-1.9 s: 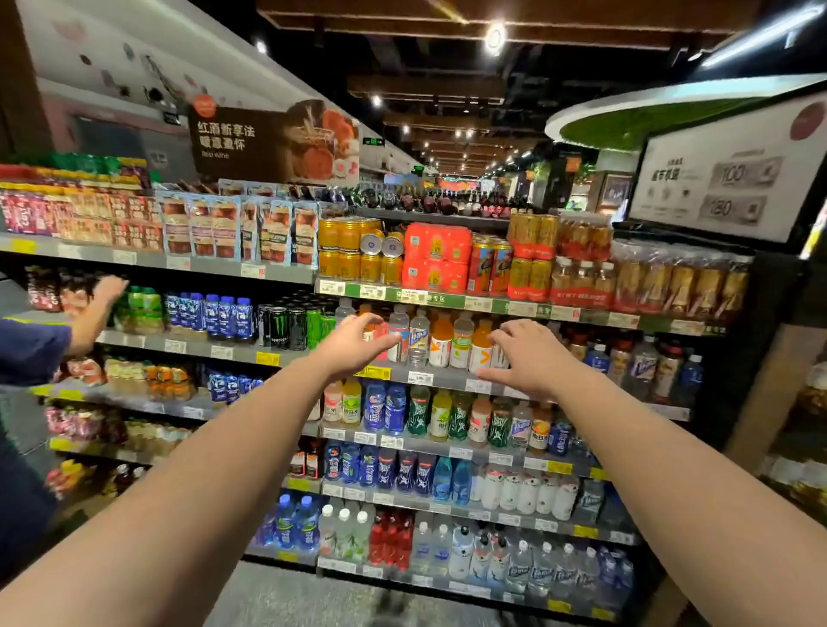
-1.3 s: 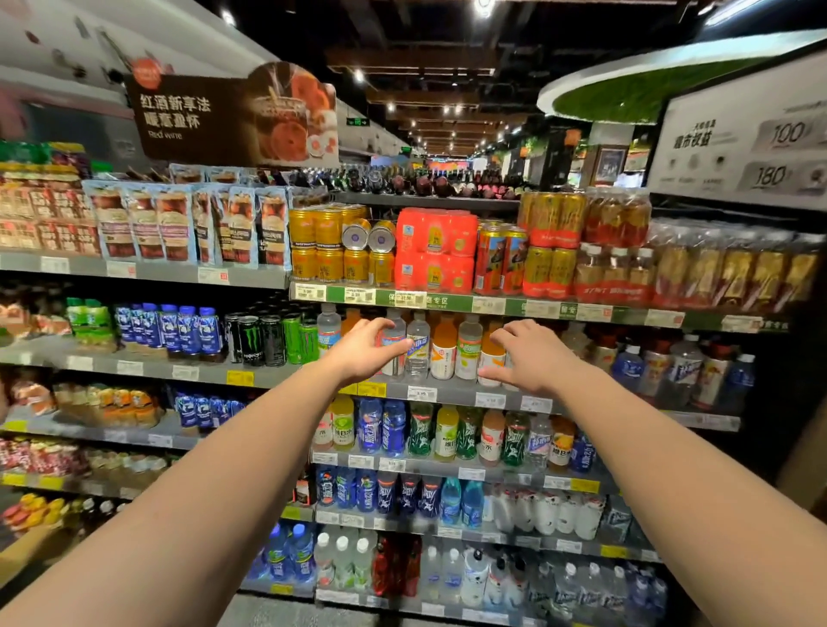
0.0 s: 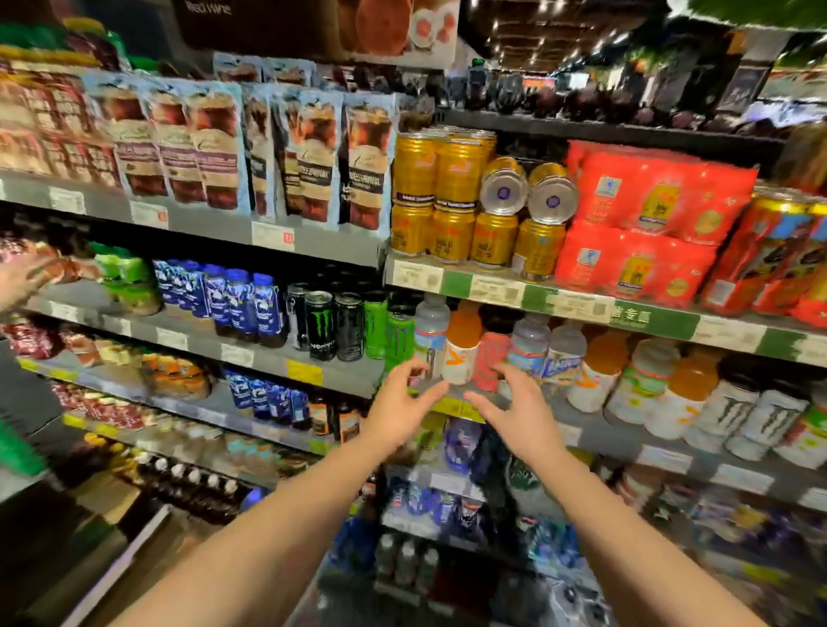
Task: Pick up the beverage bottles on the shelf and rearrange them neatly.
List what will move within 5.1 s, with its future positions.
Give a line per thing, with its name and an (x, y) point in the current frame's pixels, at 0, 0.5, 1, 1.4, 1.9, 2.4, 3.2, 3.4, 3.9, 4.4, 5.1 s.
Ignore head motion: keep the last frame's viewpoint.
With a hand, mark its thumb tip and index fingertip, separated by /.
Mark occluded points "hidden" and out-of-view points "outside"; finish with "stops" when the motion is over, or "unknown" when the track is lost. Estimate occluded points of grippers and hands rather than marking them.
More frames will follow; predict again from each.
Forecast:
clear bottle with light blue label: (430, 336) (430, 336) (437, 330) (441, 345) (550, 410) (692, 430) (674, 427) (692, 420) (749, 405) (739, 397) (730, 399)
white Monster can: (721, 414) (721, 414) (721, 414) (721, 414) (721, 414) (721, 414) (726, 413) (760, 425) outside outside outside
left hand: (446, 385)/(432, 370) (443, 351)/(416, 328) (453, 336)/(426, 324) (457, 358)/(442, 324) (579, 417)/(551, 366) (720, 434)/(680, 398) (701, 429)/(660, 393) (730, 425)/(679, 387) (790, 410)/(734, 373) (780, 399)/(743, 389) (777, 397)/(739, 387)
right hand: (466, 394)/(488, 368) (459, 379)/(475, 369) (471, 367)/(480, 366) (504, 372)/(511, 375) (621, 401)/(634, 403) (734, 404)/(756, 388) (713, 410)/(746, 398) (750, 420)/(791, 412) outside outside outside

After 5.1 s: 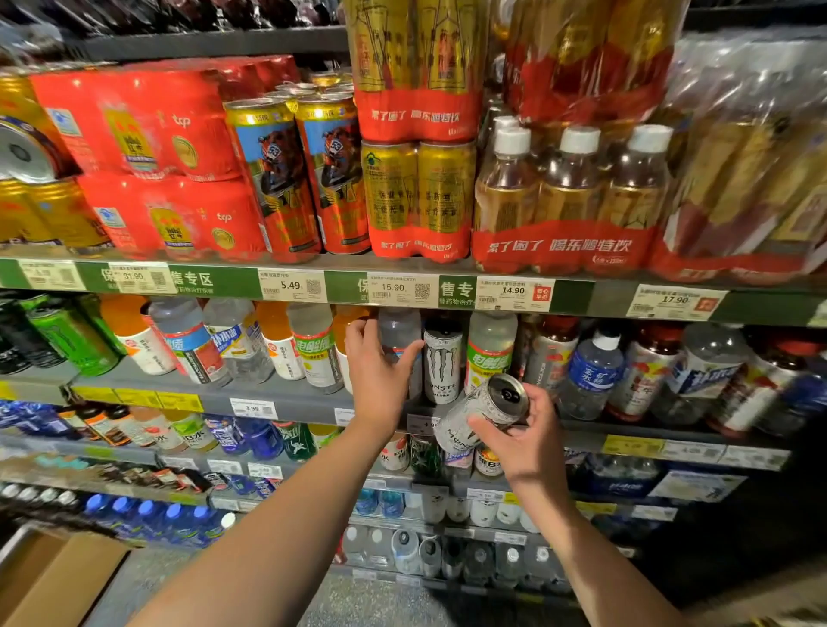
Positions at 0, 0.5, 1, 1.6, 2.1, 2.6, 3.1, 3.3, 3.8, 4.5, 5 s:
white Monster can: (479, 412) (491, 411) (500, 415) (368, 419) (127, 422) (79, 378) (88, 363) (89, 362) (118, 368) (118, 388) (102, 351)
white Monster can: (442, 362) (450, 361) (452, 370) (292, 387) (38, 401) (50, 355) (89, 330) stops
orange drink bottle: (137, 336) (137, 336) (137, 336) (137, 336) (137, 336) (137, 336) (137, 336) (137, 336) (138, 331) (139, 340) (64, 365)
left hand: (421, 340)/(387, 335) (454, 360)/(433, 342) (470, 386)/(441, 344) (297, 388)/(268, 376) (26, 400)/(2, 385) (54, 351)/(21, 335) (89, 340)/(65, 319) (100, 338)/(71, 315) (109, 326)/(92, 309) (137, 345)/(100, 325) (51, 367)/(0, 360)
right hand: (469, 420)/(504, 392) (478, 416)/(514, 388) (486, 422)/(526, 394) (354, 421)/(382, 395) (120, 431)/(143, 397) (52, 382)/(103, 354) (64, 364)/(117, 336) (69, 366)/(112, 336) (111, 378)/(120, 345) (106, 398)/(130, 365) (93, 366)/(116, 335)

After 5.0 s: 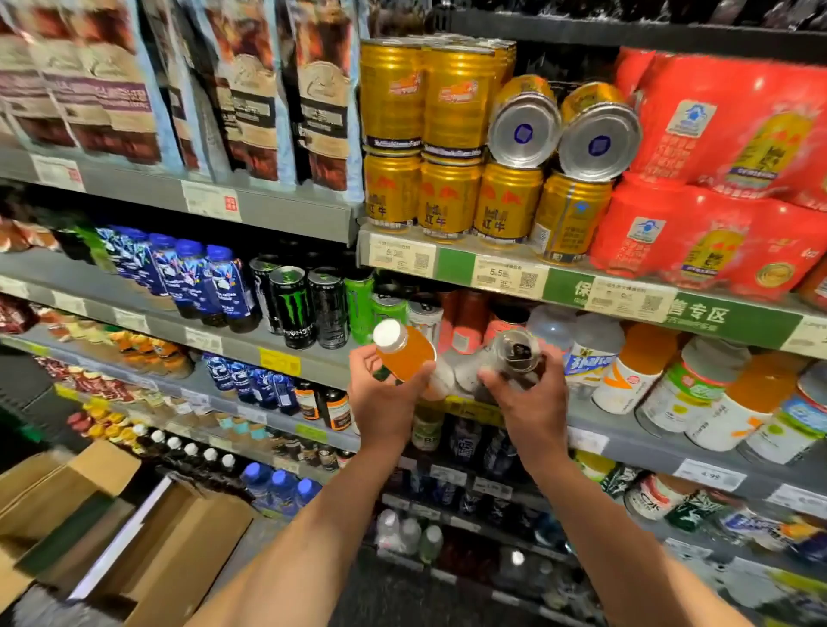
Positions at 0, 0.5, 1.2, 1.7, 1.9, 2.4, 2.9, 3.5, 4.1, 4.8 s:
white Monster can: (496, 361) (458, 342) stops
orange drink bottle: (412, 361) (379, 366) (407, 368) (444, 375) (453, 378) (493, 359) (540, 353) (532, 353) stops
clear bottle with light blue label: (549, 331) (549, 331) (549, 331) (547, 343) (553, 354) (619, 413) (681, 446) (698, 451) (726, 468) (766, 487)
clear bottle with blue and yellow lettered label: (591, 357) (591, 357) (591, 357) (591, 357) (591, 357) (591, 357) (591, 357) (591, 357) (599, 345) (607, 369)
left hand: (431, 366)/(385, 351) (387, 367)/(344, 351) (416, 371)/(387, 353) (460, 380)/(418, 358) (469, 386)/(429, 363) (514, 366)/(475, 341) (579, 357)/(531, 334) (577, 351)/(527, 332) (638, 351)/(592, 346) (644, 390)/(606, 341)
right hand: (483, 375)/(518, 347) (445, 332)/(483, 316) (502, 341)/(547, 350) (519, 335)/(572, 338) (523, 351)/(573, 335) (599, 404)/(672, 390) (653, 442)/(734, 434) (673, 456)/(742, 424) (719, 472)/(754, 431) (754, 492)/(805, 454)

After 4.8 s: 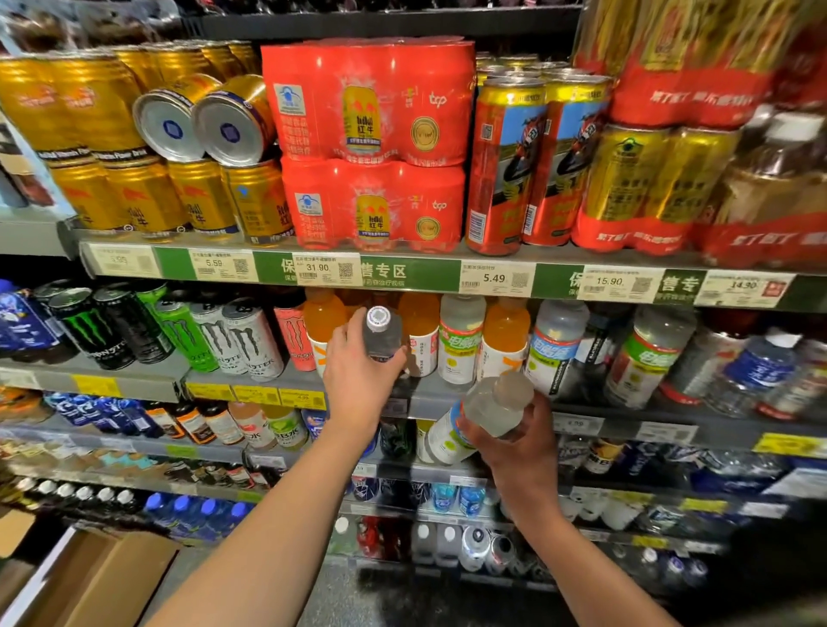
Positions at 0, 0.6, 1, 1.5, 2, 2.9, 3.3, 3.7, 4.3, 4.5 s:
clear bottle with light blue label: (478, 416) (500, 421) (586, 401) (623, 356) (597, 347) (593, 353) stops
clear bottle with blue and yellow lettered label: (382, 336) (380, 321) (376, 331) (376, 331) (376, 331) (380, 315) (380, 322) (378, 333) (353, 352) (327, 353)
orange drink bottle: (503, 340) (503, 340) (503, 340) (503, 340) (503, 340) (503, 341) (500, 341) (498, 340) (499, 353) (450, 353)
left hand: (402, 349)/(363, 311) (397, 318)/(358, 321) (458, 339)/(430, 318) (497, 344)/(457, 337) (482, 343)/(446, 337) (398, 317)/(371, 318) (399, 319)/(365, 321) (407, 339)/(358, 308) (374, 350)/(329, 330) (335, 346)/(298, 331)
right hand: (460, 423)/(508, 381) (477, 415)/(530, 395) (562, 395)/(627, 373) (602, 364)/(657, 329) (580, 348)/(626, 333) (484, 346)/(527, 314) (479, 341)/(525, 330) (478, 344)/(515, 332) (477, 360)/(512, 327) (428, 363)/(460, 328)

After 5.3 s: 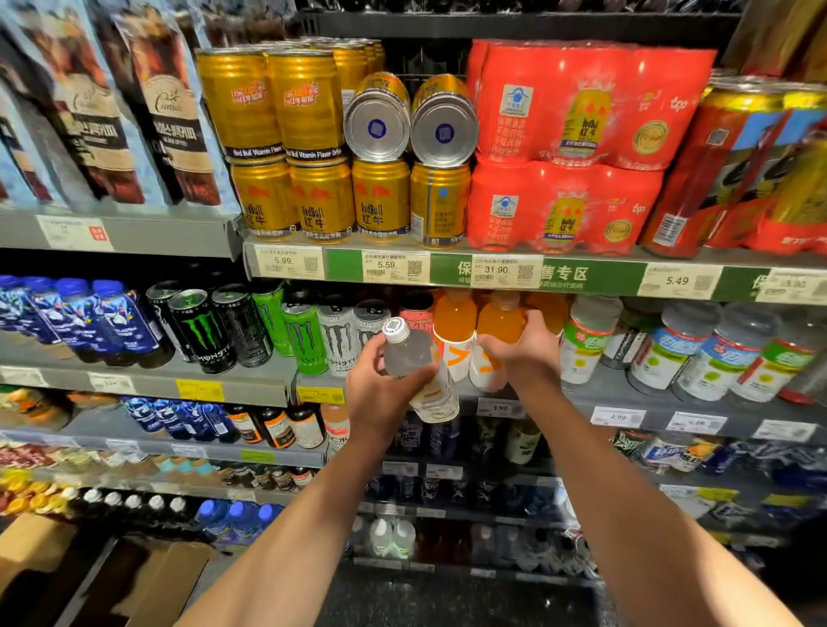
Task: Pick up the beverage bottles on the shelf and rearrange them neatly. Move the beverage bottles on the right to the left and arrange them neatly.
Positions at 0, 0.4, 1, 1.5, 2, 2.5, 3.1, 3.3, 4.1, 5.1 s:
clear bottle with blue and yellow lettered label: (420, 370) (453, 371) (503, 377) (487, 380) (465, 378) (488, 376) (511, 388) (521, 386) (714, 416) outside
orange drink bottle: (547, 315) (547, 315) (547, 315) (547, 315) (537, 336) (543, 344) (536, 347) stops
clear bottle with green label: (585, 340) (590, 328) (602, 341) (615, 345) stops
left hand: (440, 368)/(402, 340) (471, 367)/(433, 340) (524, 371)/(466, 346) (500, 371)/(447, 346) (484, 371)/(426, 347) (511, 364)/(438, 347) (528, 379)/(468, 358) (536, 382)/(480, 357) (784, 421)/(722, 366) outside
right hand: (479, 333)/(520, 316) (531, 330)/(567, 328) (582, 351)/(615, 331) (559, 359)/(588, 344) (515, 355)/(548, 333) (526, 373)/(552, 338) (574, 368)/(581, 349) (632, 355)/(652, 350) (683, 452)/(704, 391) outside

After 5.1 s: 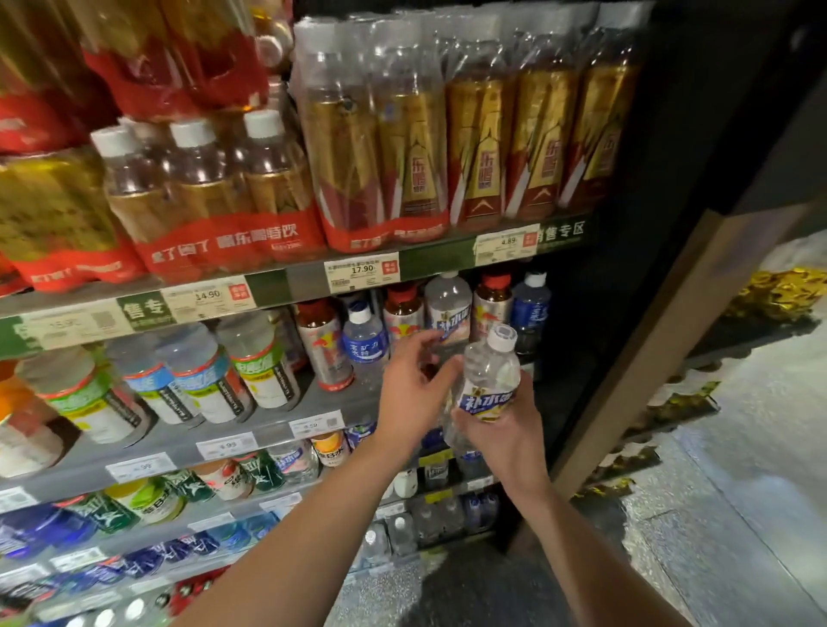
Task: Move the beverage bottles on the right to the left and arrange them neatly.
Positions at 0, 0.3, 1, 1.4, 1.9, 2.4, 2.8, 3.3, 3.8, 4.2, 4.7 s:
clear bottle with blue and yellow lettered label: (486, 385) (535, 380) (552, 363) (549, 345) (492, 310) (487, 311) stops
red-capped bottle with silver label: (491, 306) (491, 306) (504, 322) (480, 340) (387, 351) (349, 371) (309, 372) (259, 386) (271, 383) (328, 358) (360, 343)
Pocari Sweat bottle with dark blue label: (366, 344) (366, 344) (366, 344) (366, 344) (366, 344) (366, 344) (366, 344) (363, 344) (377, 357) (430, 360) (444, 376)
left hand: (459, 356)/(446, 333) (496, 320)/(474, 286) (520, 334)/(490, 306) (513, 343)/(482, 310) (406, 353)/(370, 337) (361, 364)/(329, 356) (315, 367)/(283, 361) (254, 387)/(225, 375) (272, 388)/(242, 372) (341, 357)/(305, 346) (381, 339)/(345, 316)
right hand: (452, 413)/(489, 367) (503, 405)/(544, 365) (520, 388)/(563, 350) (521, 368)/(556, 327) (467, 337)/(496, 295) (470, 340)/(493, 313) (369, 348)/(383, 319) (344, 361)/(377, 319) (345, 376)/(385, 342) (408, 378)/(437, 350) (437, 394)/(454, 354)

